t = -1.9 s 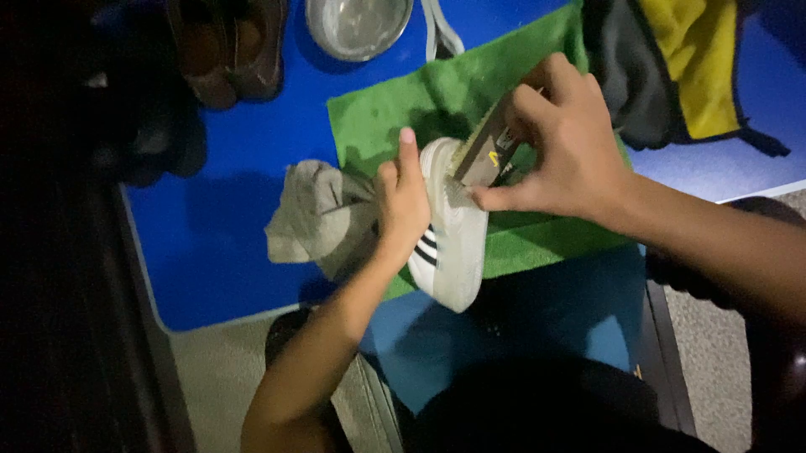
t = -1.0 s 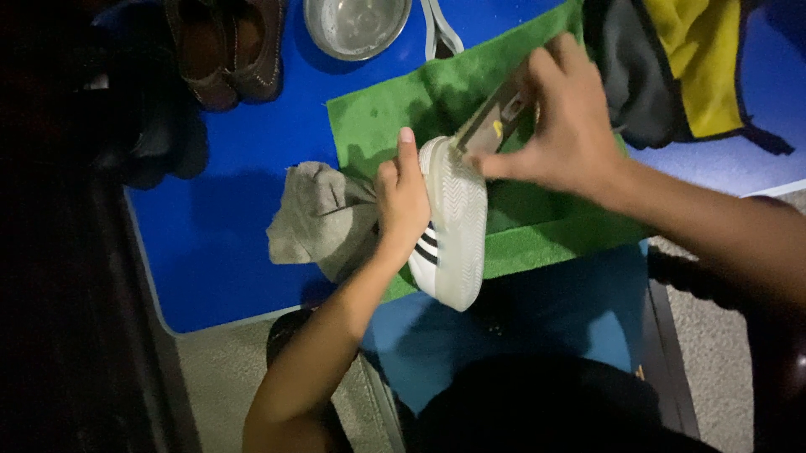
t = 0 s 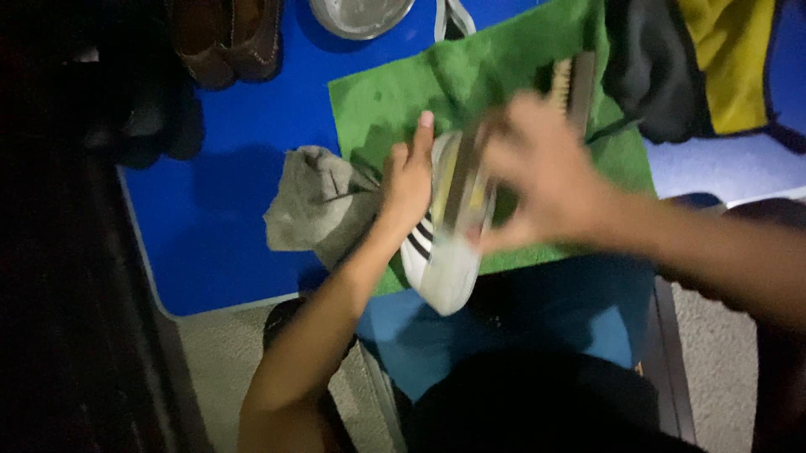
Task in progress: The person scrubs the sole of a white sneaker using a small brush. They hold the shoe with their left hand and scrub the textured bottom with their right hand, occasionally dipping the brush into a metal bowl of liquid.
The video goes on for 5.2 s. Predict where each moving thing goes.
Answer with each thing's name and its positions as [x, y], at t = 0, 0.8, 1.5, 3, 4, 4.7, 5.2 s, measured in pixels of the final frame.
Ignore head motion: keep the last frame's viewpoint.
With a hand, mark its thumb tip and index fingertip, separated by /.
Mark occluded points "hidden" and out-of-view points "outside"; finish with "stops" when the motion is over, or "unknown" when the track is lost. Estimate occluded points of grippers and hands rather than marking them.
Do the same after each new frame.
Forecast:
white sneaker with black stripes: [435, 239] [426, 235] [414, 189] [447, 176] [440, 206] [446, 204] [450, 213]
wooden block brush with dense yellow bristles: [463, 186] [453, 215] [515, 89] [534, 77] stops
small black toothbrush-style brush: [609, 130] [609, 130] [609, 130] [523, 152] [471, 209] [432, 200] [440, 195]
left hand: [427, 117]/[429, 173] [420, 118]/[427, 163] [330, 110]/[369, 108] [443, 132]/[424, 138] [371, 127]/[392, 130] [383, 122]/[404, 124] [407, 117]/[429, 122]
right hand: [464, 249]/[481, 159] [450, 273]/[472, 202] [529, 148]/[535, 81] [532, 146]/[532, 146] [477, 173]/[489, 162] [471, 170]/[484, 156] [470, 161]/[492, 141]

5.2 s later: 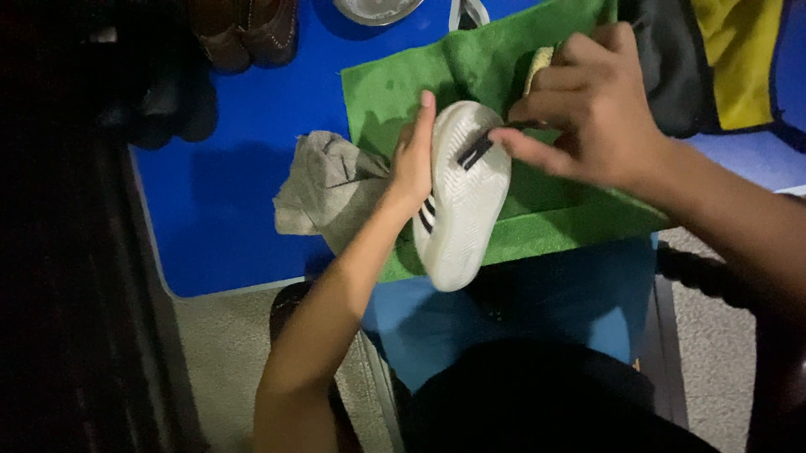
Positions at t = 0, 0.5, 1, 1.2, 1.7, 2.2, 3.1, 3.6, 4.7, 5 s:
white sneaker with black stripes: [462, 196] [456, 218] [455, 218] [451, 220] [452, 211] stops
small black toothbrush-style brush: [487, 142] [476, 171] [479, 150] [471, 157] [469, 170] [467, 182] [483, 142] [481, 158] [482, 127] [468, 157]
left hand: [426, 96]/[444, 106] [468, 121]/[481, 161] [463, 137]/[473, 120] [456, 135]/[465, 127] [457, 118]/[471, 134] [457, 108]/[466, 125] [452, 111]/[466, 126] [454, 108]/[461, 124] [450, 109]/[458, 117] [460, 100]/[459, 117]
right hand: [489, 140]/[511, 121] [479, 164]/[497, 145] [484, 146]/[502, 131] [476, 151]/[494, 138] [474, 165]/[488, 153] [473, 177]/[495, 171] [492, 134]/[517, 133] [492, 152]/[507, 150] [485, 121]/[517, 121] [475, 151]/[494, 145]

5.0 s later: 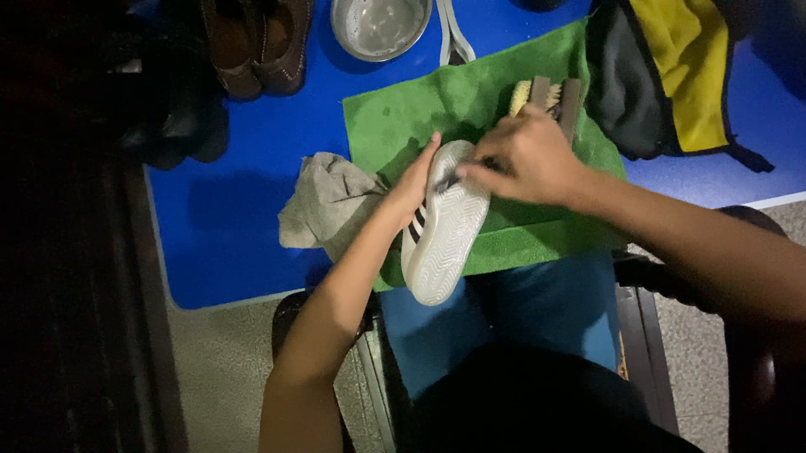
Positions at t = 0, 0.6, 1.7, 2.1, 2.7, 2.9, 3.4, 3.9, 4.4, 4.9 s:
small black toothbrush-style brush: [456, 177] [456, 178] [454, 198] [463, 184] [455, 225] [453, 202] [460, 149] [420, 60] outside outside
left hand: [447, 128]/[448, 143] [444, 125]/[445, 140] [441, 131]/[442, 145] [433, 135]/[445, 145] [438, 137]/[443, 145] [437, 133]/[444, 141] [437, 147]/[446, 141] [434, 139]/[448, 148] stops
right hand: [461, 171]/[478, 167] [463, 172]/[480, 167] [458, 187]/[479, 181] [470, 181]/[486, 170] [461, 212]/[476, 204] [458, 198]/[475, 190] [467, 141]/[498, 150] unknown

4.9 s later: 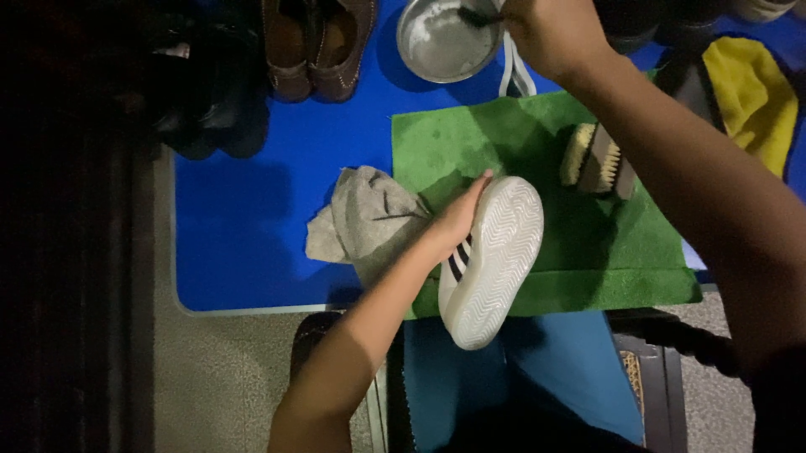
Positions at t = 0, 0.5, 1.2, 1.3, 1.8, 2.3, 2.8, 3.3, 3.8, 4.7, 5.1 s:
white sneaker with black stripes: [492, 260] [489, 260] [490, 270] [491, 272] [488, 274] [493, 270] [494, 271] [492, 271] [487, 267] [499, 272] [503, 275]
small black toothbrush-style brush: [486, 19] [570, 136] [516, 239] [520, 241] [518, 251] [519, 241] [522, 250] [520, 254] [512, 237] [530, 230] [534, 220]
left hand: [485, 172]/[491, 177] [485, 172]/[499, 187] [498, 183]/[498, 211] [494, 191]/[500, 192] [492, 194]/[487, 202] [493, 183]/[487, 203] [495, 184]/[487, 208] [493, 182]/[489, 210] [486, 203]/[481, 192] [494, 188]/[479, 225] [502, 190]/[482, 226]
right hand: [515, 15]/[510, 13] [592, 151]/[595, 137] [528, 233]/[530, 218] [532, 231]/[533, 220] [527, 241]/[532, 230] [522, 235]/[537, 222] [528, 246]/[536, 233] [534, 247]/[548, 236] [527, 236]/[544, 229] [542, 229]/[561, 223] [549, 220]/[575, 214]

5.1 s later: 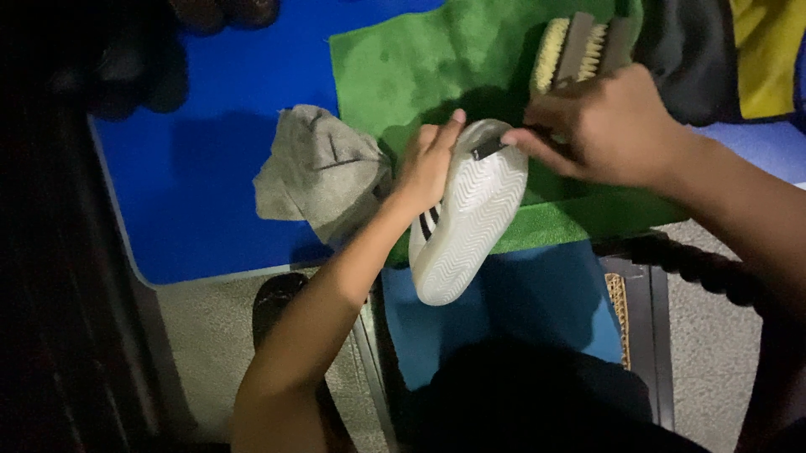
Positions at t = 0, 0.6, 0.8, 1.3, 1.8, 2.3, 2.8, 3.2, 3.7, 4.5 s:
white sneaker with black stripes: [469, 211] [471, 209] [475, 205] [473, 200] [465, 205] [464, 202] [466, 198] [465, 200] [476, 221] [478, 225]
small black toothbrush-style brush: [496, 145] [486, 155] [498, 119] [489, 125] [474, 187] [468, 191] [483, 165] [489, 112] [496, 141] [486, 168]
left hand: [460, 112]/[442, 158] [443, 109]/[434, 162] [440, 107]/[440, 167] [442, 100]/[447, 155] [441, 101]/[443, 148] [442, 112]/[441, 123] [437, 96]/[443, 139] [436, 100]/[437, 127] [428, 125]/[442, 187] [419, 139]/[439, 193]
right hand: [511, 143]/[543, 131] [501, 152]/[525, 153] [510, 131]/[546, 140] [498, 136]/[528, 135] [490, 174]/[513, 165] [482, 191]/[502, 181] [496, 167]/[514, 156] [503, 118]/[529, 117] [513, 144]/[532, 155] [513, 146]/[532, 169]

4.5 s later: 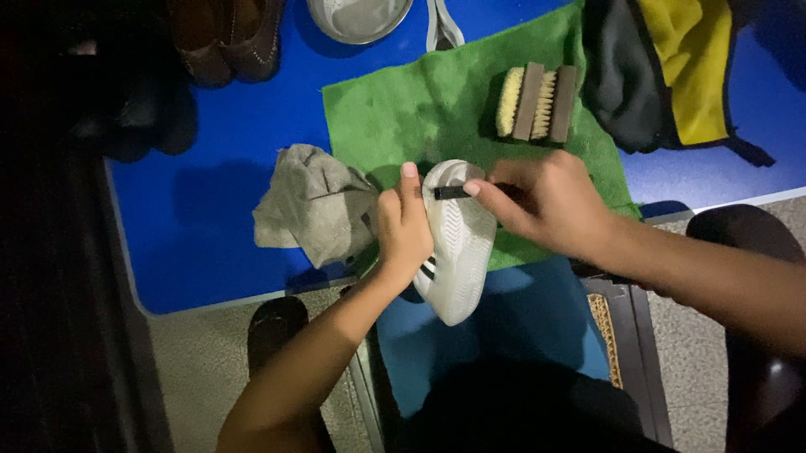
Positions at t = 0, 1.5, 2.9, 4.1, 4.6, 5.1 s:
small black toothbrush-style brush: [460, 191] [473, 151] [473, 162] [481, 169] [477, 184] [464, 209]
left hand: [401, 169]/[422, 216] [385, 154]/[404, 187] [389, 158]/[414, 204] [412, 161]/[418, 211] [404, 155]/[413, 204] [393, 152]/[401, 197]
right hand: [480, 171]/[500, 191] [481, 155]/[510, 173] [486, 160]/[515, 178] [487, 177]/[506, 159] [483, 177]/[502, 155] [470, 203]/[493, 182]

